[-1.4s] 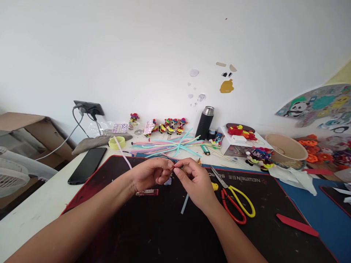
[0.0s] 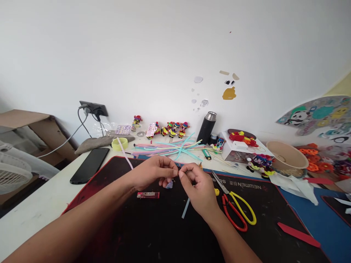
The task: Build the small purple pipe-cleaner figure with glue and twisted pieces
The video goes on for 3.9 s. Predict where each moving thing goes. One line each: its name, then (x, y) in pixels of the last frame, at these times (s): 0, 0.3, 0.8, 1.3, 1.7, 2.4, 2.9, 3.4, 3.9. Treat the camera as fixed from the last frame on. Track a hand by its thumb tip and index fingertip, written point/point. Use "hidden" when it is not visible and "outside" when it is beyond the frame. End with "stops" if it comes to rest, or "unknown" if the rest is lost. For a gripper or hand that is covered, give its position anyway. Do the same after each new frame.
left hand: (181, 173)/(175, 177) (180, 173)/(176, 176) (176, 174)/(176, 177) (183, 168)/(178, 173) (182, 167)/(176, 173) (181, 166)/(175, 172) (182, 170)/(176, 172) (178, 175)/(173, 177) (183, 172)/(177, 175)

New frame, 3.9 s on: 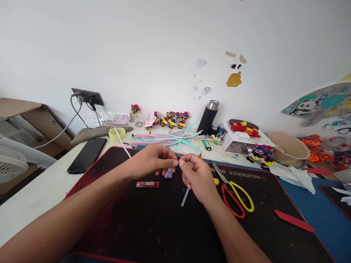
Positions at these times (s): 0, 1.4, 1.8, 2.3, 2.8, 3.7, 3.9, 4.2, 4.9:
small dark pipe-cleaner piece: (179, 161) (175, 163) (174, 164) (173, 167) (174, 166) (174, 167) (175, 165) (175, 164) (172, 167)
left hand: (183, 163)/(177, 166) (178, 164)/(173, 164) (175, 165)/(171, 167) (173, 168)/(170, 168) (175, 168)/(171, 167) (175, 169)/(171, 169) (178, 168)/(171, 169) (177, 164)/(172, 167) (171, 167)/(169, 169)
right hand: (179, 159)/(180, 164) (175, 161)/(177, 167) (175, 164)/(175, 166) (173, 165)/(174, 169) (173, 164)/(176, 167) (174, 164)/(177, 167) (174, 164)/(177, 167) (175, 163)/(177, 167) (172, 167)/(173, 170)

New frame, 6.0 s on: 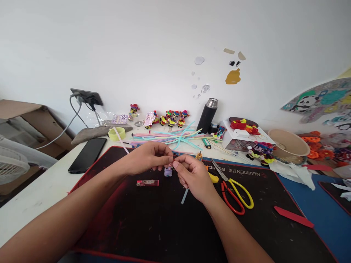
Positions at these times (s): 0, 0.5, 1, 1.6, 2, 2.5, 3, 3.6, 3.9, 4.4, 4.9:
left hand: (176, 160)/(171, 163) (176, 159)/(171, 163) (171, 165)/(168, 167) (175, 165)/(170, 167) (175, 164)/(171, 166) (178, 159)/(173, 163) (177, 161)/(173, 164) (178, 160)/(175, 163) (175, 162)/(172, 163) (171, 165)/(170, 166) (175, 164)/(171, 165)

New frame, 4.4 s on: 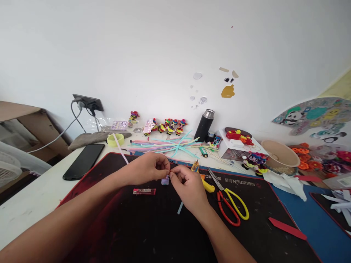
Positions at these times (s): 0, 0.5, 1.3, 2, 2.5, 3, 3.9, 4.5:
left hand: (169, 173)/(168, 174) (172, 172)/(169, 173) (173, 172)/(170, 174) (173, 170)/(170, 173) (172, 164)/(168, 168) (171, 170)/(169, 173) (171, 172)/(168, 176) (174, 170)/(171, 174)
right hand: (171, 174)/(169, 179) (172, 172)/(172, 177) (172, 172)/(171, 177) (171, 172)/(171, 177) (172, 170)/(172, 177) (171, 171)/(171, 177) (171, 171)/(172, 176) (172, 167)/(175, 173)

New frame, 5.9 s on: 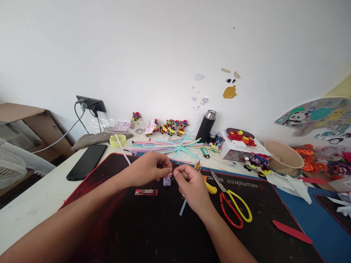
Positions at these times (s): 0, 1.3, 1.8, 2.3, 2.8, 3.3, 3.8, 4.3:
left hand: (172, 171)/(169, 174) (173, 170)/(170, 173) (172, 173)/(168, 176) (176, 167)/(172, 169) (177, 167)/(172, 169) (178, 167)/(173, 170) stops

